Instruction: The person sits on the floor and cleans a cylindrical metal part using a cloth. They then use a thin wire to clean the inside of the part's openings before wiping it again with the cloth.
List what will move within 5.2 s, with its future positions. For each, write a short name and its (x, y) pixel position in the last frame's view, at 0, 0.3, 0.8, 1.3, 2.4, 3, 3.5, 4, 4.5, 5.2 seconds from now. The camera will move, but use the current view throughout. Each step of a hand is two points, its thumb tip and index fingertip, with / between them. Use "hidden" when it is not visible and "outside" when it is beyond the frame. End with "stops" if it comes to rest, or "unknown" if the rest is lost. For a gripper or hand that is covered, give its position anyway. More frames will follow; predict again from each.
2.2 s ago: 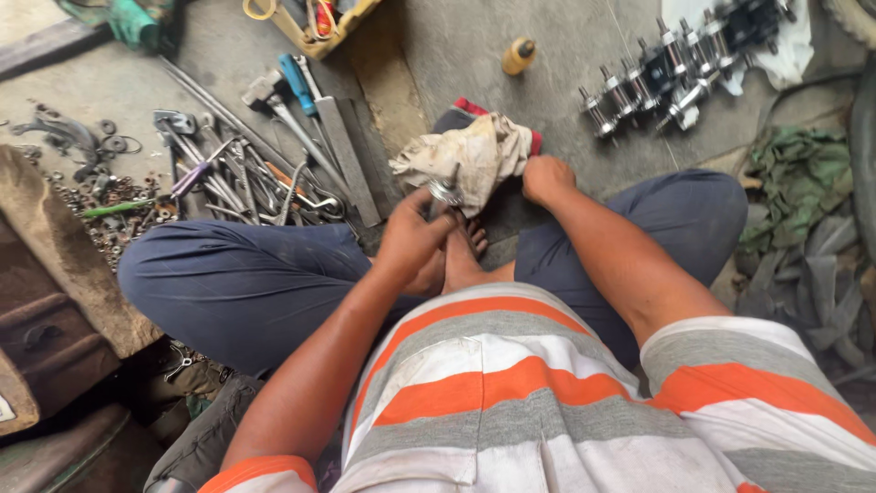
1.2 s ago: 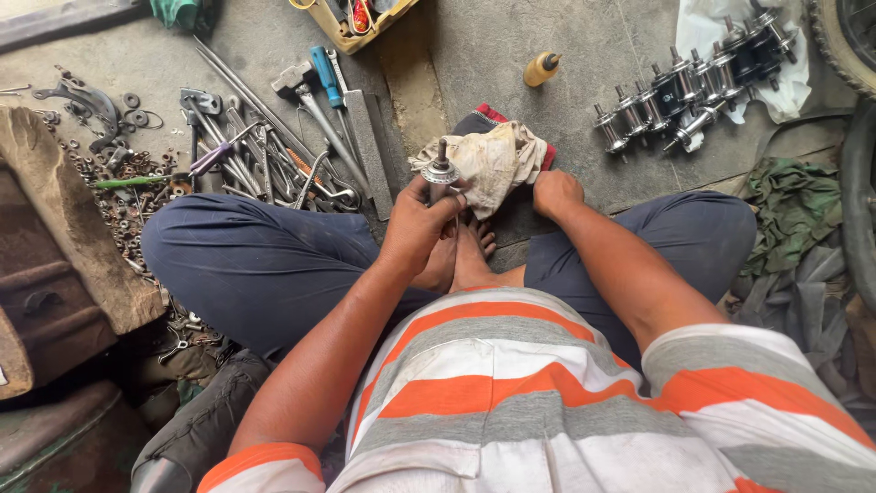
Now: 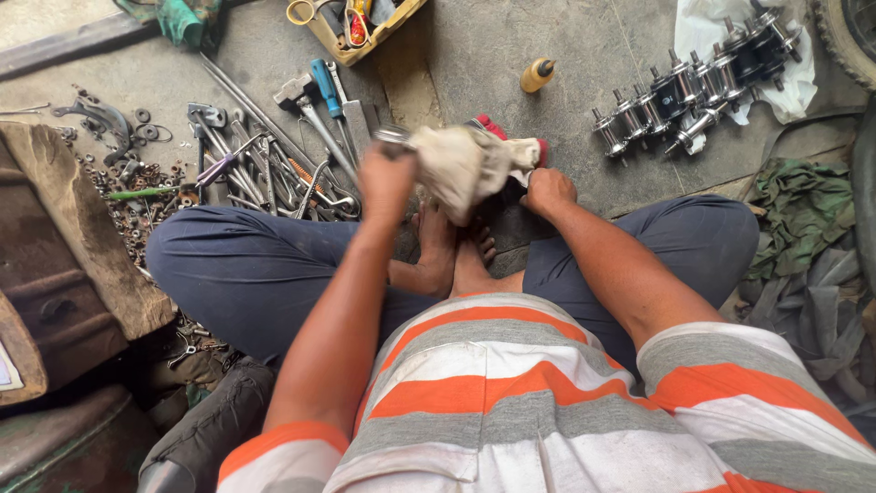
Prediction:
chrome bicycle wheel hub: (391, 145) (306, 149) (377, 146) (449, 178) (440, 182) (472, 197) (453, 190) (466, 215) (465, 220) (464, 222)
dirty beige rag with red and dark patches: (465, 162) (407, 148) (439, 148) (480, 179) (495, 224) (475, 170) (460, 192) stops
thin bent wire: hidden (515, 171) (563, 131) (533, 130) (561, 149) (521, 118) (607, 131) (654, 165) (666, 183) (694, 168)
left hand: (410, 152)/(398, 143) (333, 140)/(318, 144) (404, 153)/(390, 153) (469, 200)/(472, 186) (458, 206)/(466, 194) (478, 220)/(476, 201) (458, 212)/(458, 187) (472, 238)/(473, 210) (472, 245)/(475, 219) (477, 251)/(483, 233)
right hand: (523, 202)/(536, 186) (531, 190)/(537, 187) (560, 182)/(567, 163) (509, 163)/(508, 155) (529, 176)/(535, 165) (508, 172)/(508, 163) (575, 149)/(587, 130) (541, 193)/(563, 175) (528, 204)/(540, 192) (546, 206)/(560, 192)

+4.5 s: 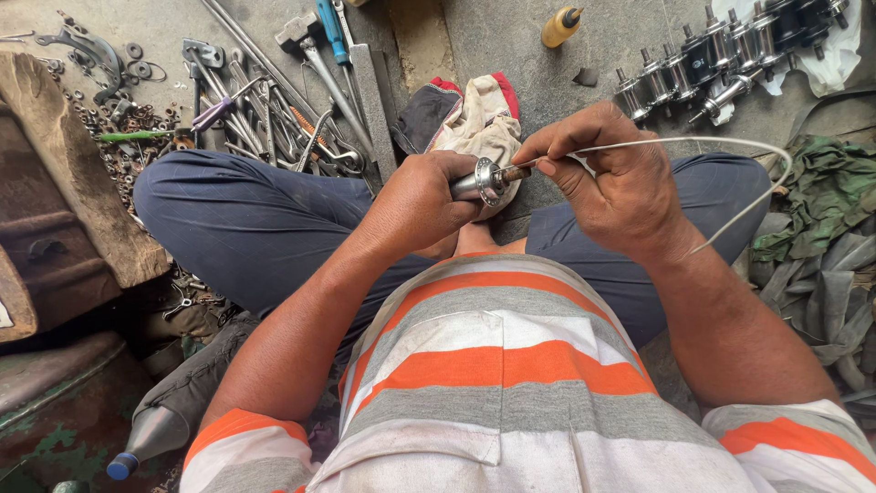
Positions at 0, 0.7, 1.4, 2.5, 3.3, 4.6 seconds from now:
thin bent wire: (698, 140) (733, 119) (735, 143) (533, 191) (597, 178) (674, 109)
left hand: (480, 211)/(484, 183) (485, 217)/(492, 199) (497, 221)/(494, 202) (480, 205)/(476, 187) (479, 212)/(479, 193) (488, 226)/(484, 206)
right hand: (543, 162)/(557, 149) (563, 165)/(580, 149) (545, 165)/(563, 152) (502, 188)/(506, 178) (548, 146)/(557, 143) (569, 171)/(568, 158)

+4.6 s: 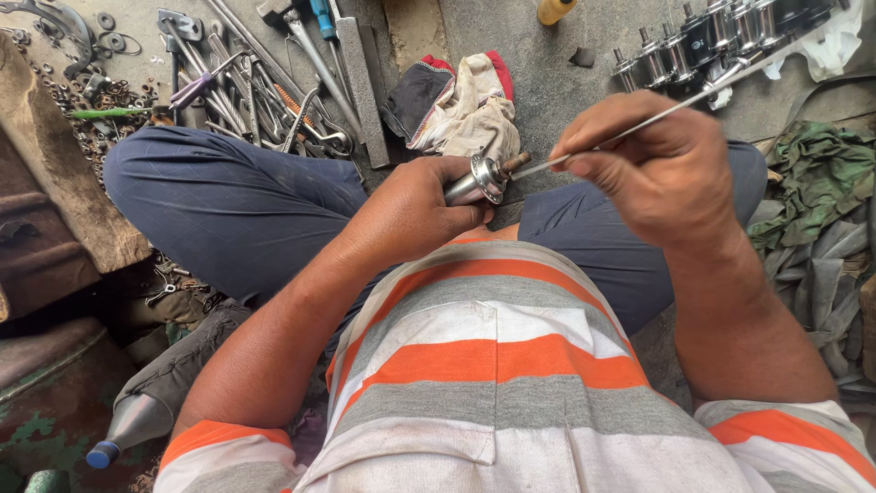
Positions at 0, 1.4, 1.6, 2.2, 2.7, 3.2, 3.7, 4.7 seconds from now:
chrome bicycle wheel hub: (469, 186) (471, 186) (473, 186) (470, 193) (470, 193) (476, 188) (475, 194) (510, 161)
thin bent wire: (698, 97) (731, 179) (758, 155) (730, 160) (736, 162) (732, 166) (728, 170) (500, 8)
left hand: (490, 217)/(485, 196) (480, 210)/(478, 187) (479, 210)/(479, 187) (488, 221)/(482, 196) (491, 226)/(487, 201) (483, 218)/(487, 195) (493, 226)/(489, 201) (492, 204)/(492, 122)
right hand: (581, 162)/(579, 148) (533, 180)/(541, 166) (541, 172)/(548, 163) (536, 188)/(540, 170) (535, 181)/(542, 171) (539, 173)/(549, 165) (549, 192)/(555, 183) (570, 149)/(562, 138)

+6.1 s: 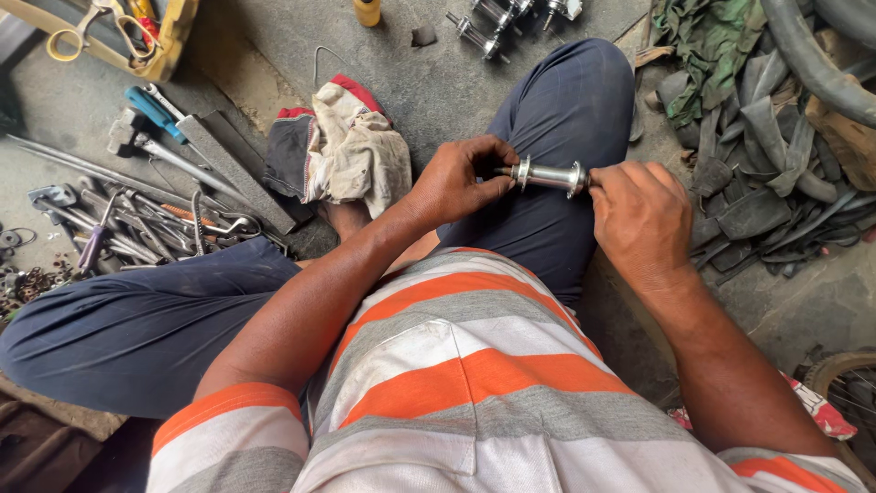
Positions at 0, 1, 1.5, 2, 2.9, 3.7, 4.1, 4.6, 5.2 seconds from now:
chrome bicycle wheel hub: (549, 175) (556, 171) (553, 173) (554, 172) (551, 172) (555, 168) (502, 165) (362, 193) (351, 189)
left hand: (511, 184)/(516, 163) (517, 175)/(517, 168) (515, 173)/(514, 168) (520, 177)/(518, 167) (517, 171)/(516, 165) (525, 166)/(516, 162) (502, 177)/(499, 152) (387, 213)/(385, 193) (361, 216)/(359, 201)
right hand: (596, 188)/(601, 180) (596, 188)/(610, 169) (604, 177)/(614, 174) (608, 172)/(612, 180) (601, 184)/(607, 181) (574, 204)/(593, 152) (522, 199)/(526, 145) (388, 206)/(363, 161) (374, 173)/(346, 133)

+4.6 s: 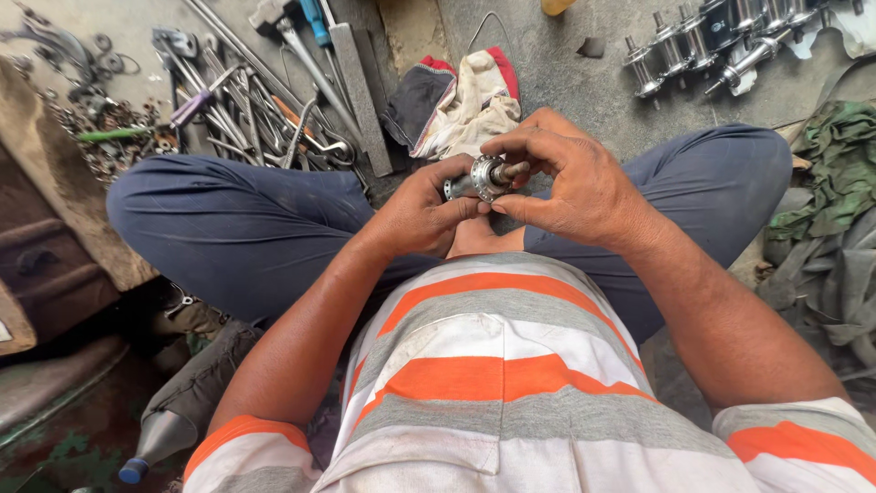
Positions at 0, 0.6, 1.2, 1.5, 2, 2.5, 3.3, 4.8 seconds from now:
chrome bicycle wheel hub: (474, 181) (447, 167) (422, 150) (422, 149) (431, 155) (441, 159) (441, 169) (440, 171)
thin bent wire: (493, 16) (493, 16) (493, 16) (459, 19) (507, 41) (496, 100) (513, 171) (501, 220)
left hand: (491, 208)/(491, 186) (449, 198)/(451, 182) (439, 178)/(440, 166) (439, 175)/(440, 165) (439, 184)/(442, 171) (447, 191)/(451, 174) (436, 196)/(439, 175) (431, 190)/(429, 166)
right hand: (501, 204)/(490, 150) (487, 162)/(471, 111) (497, 74)/(506, 66) (499, 77)/(508, 62) (511, 70)/(513, 71) (484, 113)/(500, 93) (480, 155)/(490, 148) (476, 175)/(486, 169)

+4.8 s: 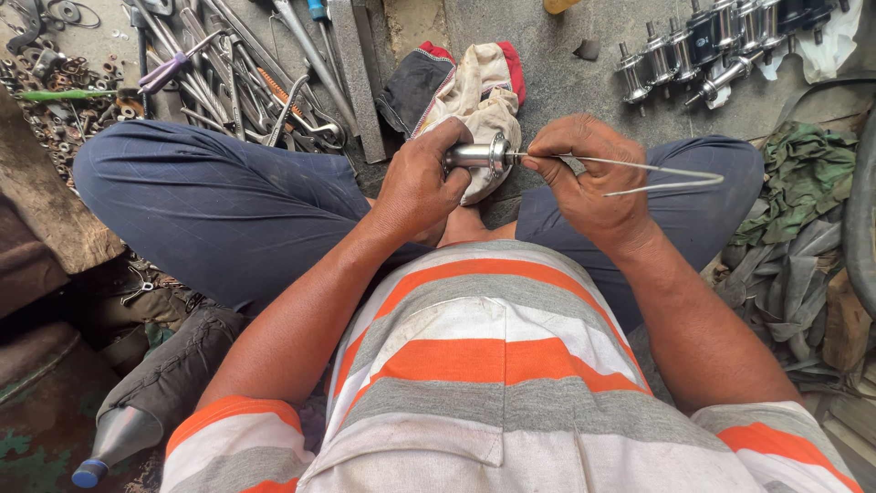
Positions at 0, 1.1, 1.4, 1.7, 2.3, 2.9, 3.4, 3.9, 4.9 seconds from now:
chrome bicycle wheel hub: (475, 155) (471, 153) (474, 152) (471, 152) (477, 161) (478, 172) (479, 186) (476, 190) (394, 103)
thin bent wire: (657, 168) (686, 176) (642, 200) (699, 189) (656, 184) (672, 205) (639, 140) (666, 148) (713, 68)
left hand: (462, 172)/(465, 147) (459, 154)/(463, 128) (461, 153)/(463, 129) (459, 153)/(461, 129) (462, 159)/(468, 136) (465, 166)/(469, 145) (474, 174)/(475, 158) (471, 166)/(471, 159) (401, 118)/(391, 98)
right hand: (522, 160)/(533, 156) (530, 165)/(544, 163) (529, 162)/(542, 163) (539, 162)/(554, 163) (536, 167)/(548, 168) (555, 154)/(542, 144) (525, 186)/(515, 195) (528, 189)/(522, 191) unknown

